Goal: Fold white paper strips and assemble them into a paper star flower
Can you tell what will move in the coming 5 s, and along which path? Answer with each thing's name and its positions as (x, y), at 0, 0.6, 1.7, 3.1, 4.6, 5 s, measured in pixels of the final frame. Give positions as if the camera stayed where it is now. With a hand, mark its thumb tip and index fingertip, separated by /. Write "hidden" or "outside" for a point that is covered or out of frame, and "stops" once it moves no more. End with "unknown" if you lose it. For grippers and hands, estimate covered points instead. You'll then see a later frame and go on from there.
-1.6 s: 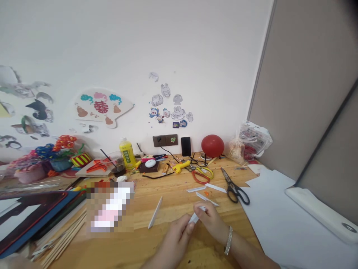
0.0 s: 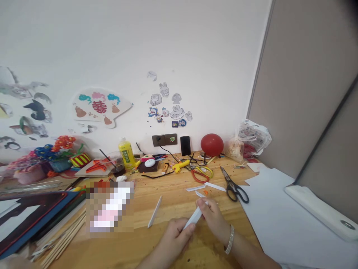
pleated white paper piece: (194, 217) (193, 239) (184, 218) (189, 207) (192, 208) (194, 208)
left hand: (195, 223)/(188, 242) (202, 241)/(198, 259) (190, 217)/(185, 231) (188, 212)/(189, 226) (193, 215)/(192, 230) (191, 215)/(190, 228)
right hand: (199, 199)/(203, 214) (188, 215)/(199, 228) (190, 206)/(188, 206) (184, 210)/(189, 210) (190, 211)/(194, 215) (189, 212)/(193, 219)

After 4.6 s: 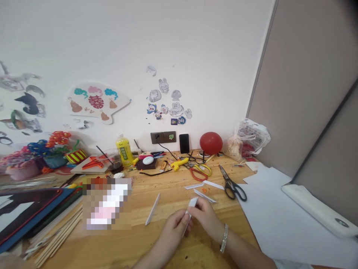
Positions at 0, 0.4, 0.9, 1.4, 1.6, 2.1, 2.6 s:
pleated white paper piece: (191, 206) (193, 206) (189, 204) (194, 209) (195, 212) (172, 197) (164, 193)
left hand: (191, 213)/(190, 228) (190, 213)/(188, 226) (187, 211)/(186, 223) (192, 216)/(187, 231) (191, 218)/(188, 234) (174, 199)/(174, 212) (166, 195)/(168, 207)
right hand: (188, 208)/(192, 213) (187, 210)/(191, 217) (185, 207)/(186, 217) (190, 209)/(195, 227) (193, 207)/(197, 224) (185, 197)/(185, 204) (171, 176)/(167, 176)

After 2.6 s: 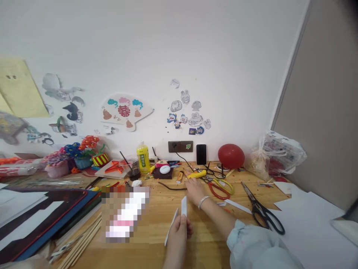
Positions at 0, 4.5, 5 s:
right hand: (188, 188)/(184, 188) (191, 141)/(193, 141) (191, 130)/(194, 132)

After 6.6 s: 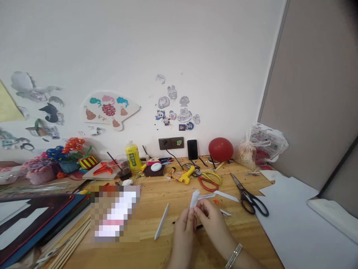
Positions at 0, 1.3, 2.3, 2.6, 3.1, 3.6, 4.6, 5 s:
pleated white paper piece: (194, 202) (197, 203) (196, 204) (196, 206) (195, 207) (195, 215) (195, 220) (196, 208)
left hand: (196, 208)/(198, 217) (195, 211)/(197, 207) (192, 209)/(193, 214) (193, 211)/(194, 218) (195, 211)/(195, 219) (195, 213)/(196, 222) (194, 223)/(199, 232) (190, 214)/(194, 224)
right hand: (195, 208)/(196, 213) (198, 207)/(200, 219) (196, 210)/(194, 211) (196, 212)/(195, 214) (195, 213)/(195, 215) (200, 222)/(202, 230) (200, 214)/(203, 219) (198, 217)/(196, 228)

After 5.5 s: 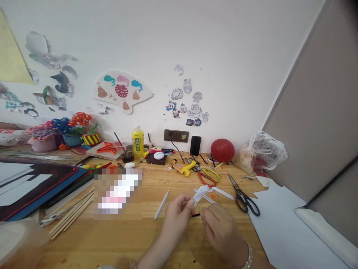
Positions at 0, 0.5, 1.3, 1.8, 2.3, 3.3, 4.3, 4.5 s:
pleated white paper piece: (199, 197) (203, 203) (197, 191) (199, 195) (199, 196) (193, 206) (178, 188) (177, 188)
black scissors: (242, 197) (242, 197) (242, 197) (242, 197) (242, 197) (242, 197) (237, 190) (237, 191)
left hand: (197, 199)/(196, 206) (202, 204)/(199, 212) (193, 211)/(198, 218) (189, 202)/(194, 205) (198, 199)/(196, 206) (198, 202)/(196, 207) (182, 186)/(178, 186) (181, 186)/(178, 185)
right hand: (205, 214)/(201, 223) (206, 213)/(207, 222) (203, 204)/(205, 211) (202, 208)/(200, 218) (200, 208)/(200, 218) (197, 204)/(198, 212) (240, 196)/(238, 195) (241, 198)/(240, 198)

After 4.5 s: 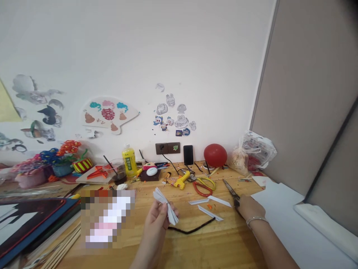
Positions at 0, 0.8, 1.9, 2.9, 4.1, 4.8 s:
pleated white paper piece: (167, 205) (181, 178) (202, 189) (201, 204) (206, 204) (207, 202)
black scissors: (235, 197) (214, 210) (217, 199) (237, 200) stops
left hand: (170, 203)/(168, 203) (183, 174)/(183, 177) (205, 183)/(204, 187) (206, 205)/(205, 207) (210, 208)/(207, 205) (211, 211)/(208, 198)
right hand: (240, 204)/(240, 204) (209, 223)/(204, 196) (210, 201)/(209, 198) (206, 203)/(204, 208) (214, 205)/(211, 201) (210, 201)/(215, 186)

